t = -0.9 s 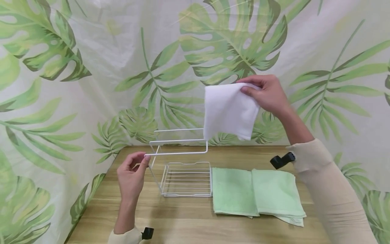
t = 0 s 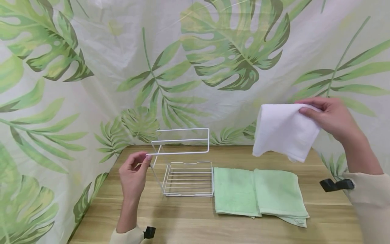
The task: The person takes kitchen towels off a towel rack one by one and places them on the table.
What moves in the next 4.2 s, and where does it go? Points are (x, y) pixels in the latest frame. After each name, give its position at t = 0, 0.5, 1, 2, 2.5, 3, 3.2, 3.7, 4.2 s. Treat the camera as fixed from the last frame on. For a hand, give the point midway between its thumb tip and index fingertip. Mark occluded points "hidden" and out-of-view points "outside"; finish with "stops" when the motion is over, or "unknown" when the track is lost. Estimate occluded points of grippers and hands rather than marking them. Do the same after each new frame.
white folded towel: (286, 131) (305, 148) (319, 166) (339, 189) (336, 196) (334, 201) (333, 203) (324, 201) (322, 201)
right hand: (287, 108) (305, 125) (317, 145) (336, 163) unknown

